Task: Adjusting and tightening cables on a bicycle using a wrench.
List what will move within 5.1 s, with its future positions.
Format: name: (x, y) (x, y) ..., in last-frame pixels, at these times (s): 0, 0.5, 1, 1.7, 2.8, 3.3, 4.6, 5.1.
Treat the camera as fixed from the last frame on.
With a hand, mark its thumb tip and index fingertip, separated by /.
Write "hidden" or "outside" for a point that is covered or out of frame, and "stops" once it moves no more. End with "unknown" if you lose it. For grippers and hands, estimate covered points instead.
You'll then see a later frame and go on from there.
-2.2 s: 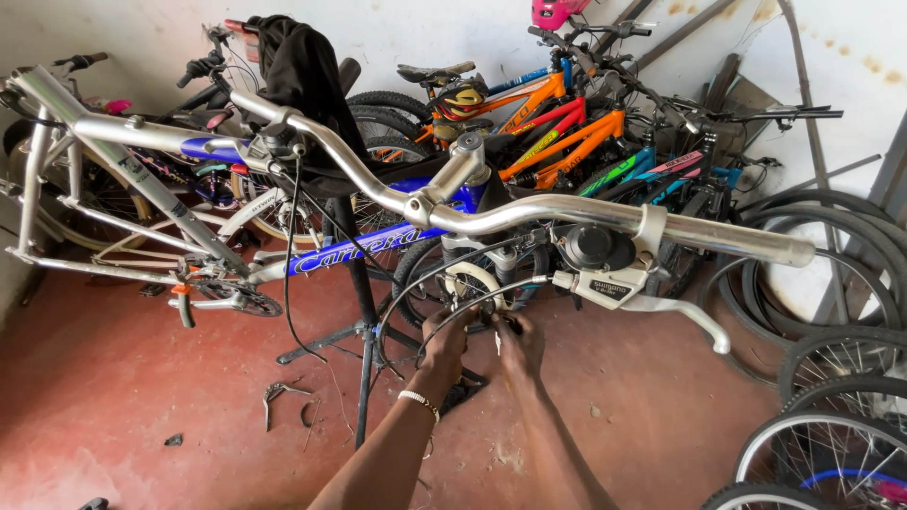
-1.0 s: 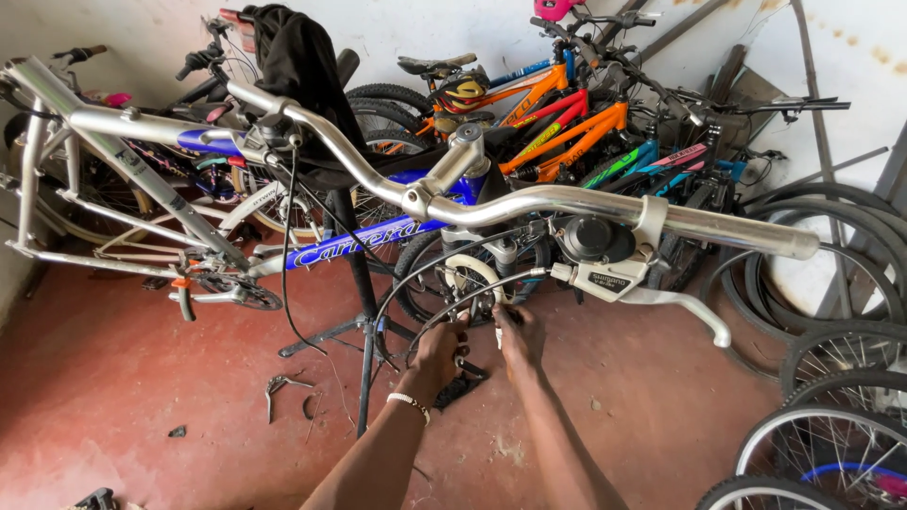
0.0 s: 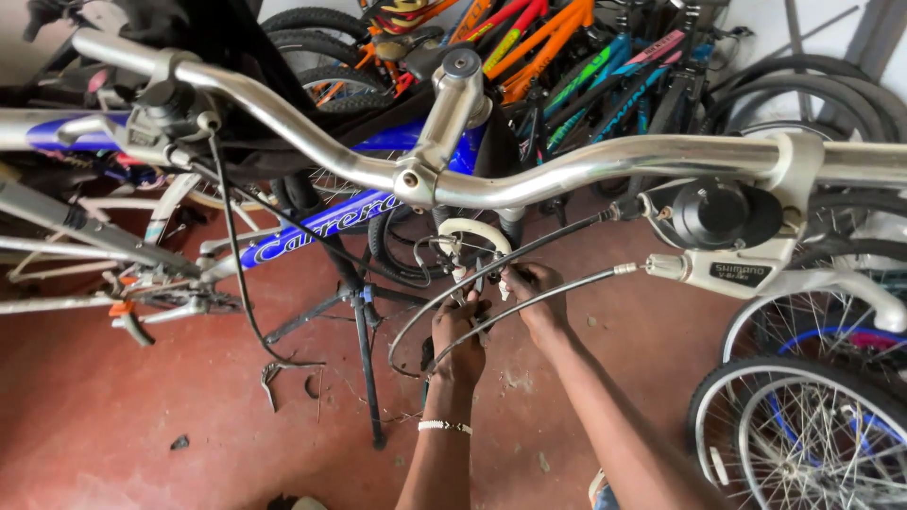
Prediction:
right hand: (501, 267)/(505, 280) (507, 278)/(507, 285) (503, 264)/(503, 274) (508, 269)/(510, 273) (507, 268)/(504, 268) (507, 269)/(506, 267) (506, 265)/(513, 265) (520, 275)/(515, 260)

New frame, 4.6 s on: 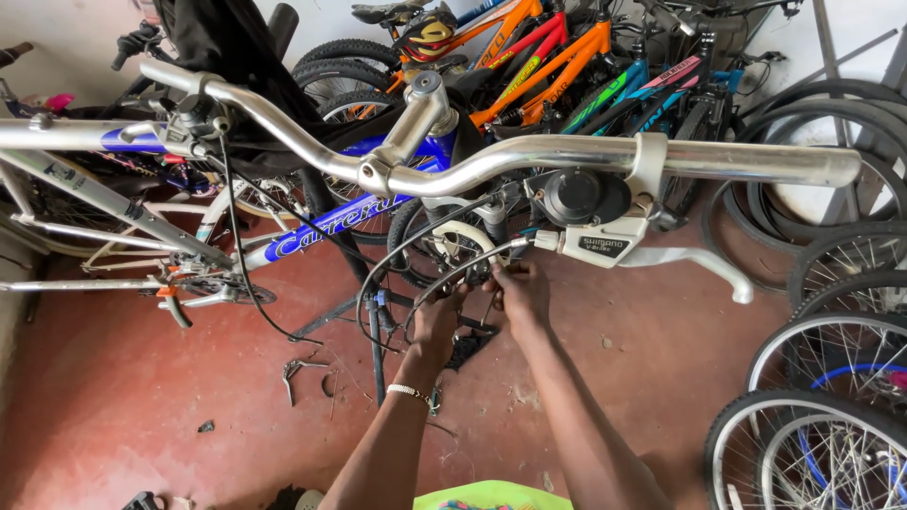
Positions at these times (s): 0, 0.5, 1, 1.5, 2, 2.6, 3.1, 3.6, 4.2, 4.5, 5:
silver Allen key: (488, 307) (491, 302) (509, 293) (540, 281) (550, 277) (548, 282) (528, 275) (526, 276) (529, 275) (542, 285) (536, 299)
right hand: (496, 267)/(503, 267) (507, 276)/(503, 262) (537, 278)/(538, 271) (551, 271)/(555, 268) (550, 271)/(555, 268) (541, 279)/(550, 273) (545, 274)/(549, 277) (546, 273)/(534, 281) (556, 273)/(540, 282) (579, 283)/(561, 289) (566, 301)/(549, 308)

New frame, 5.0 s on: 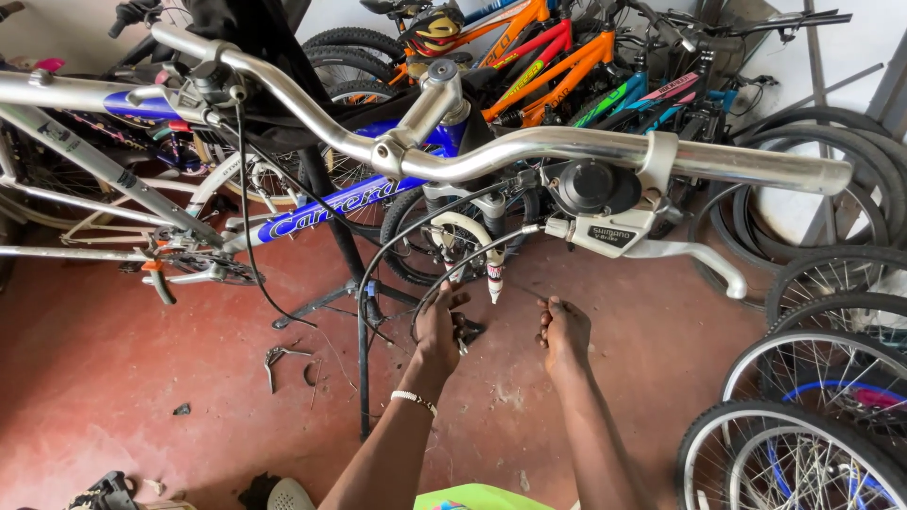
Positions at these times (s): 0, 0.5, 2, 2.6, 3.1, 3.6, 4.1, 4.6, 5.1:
silver Allen key: (529, 295) (522, 306) (493, 334) (491, 340) (503, 340) (507, 339) (507, 343) (516, 346) (517, 347)
small metal wrench: (459, 336) (460, 314) (448, 312) (448, 319) (449, 318) (446, 319) (444, 320) (464, 307) (464, 309)
left hand: (444, 283)/(457, 283) (462, 257)/(460, 276) (431, 270)/(446, 269) (436, 269)/(447, 275) (438, 271)/(448, 275) (434, 272)/(446, 276) (436, 271)/(443, 277) (427, 252)/(443, 257) (441, 256)/(449, 253)
right hand: (558, 298)/(540, 304) (552, 311)/(536, 320) (521, 333)/(510, 342) (517, 333)/(510, 344) (528, 334)/(521, 345) (532, 335)/(525, 345) (533, 336)/(524, 348) (542, 342)/(535, 352) (542, 344)/(536, 353)

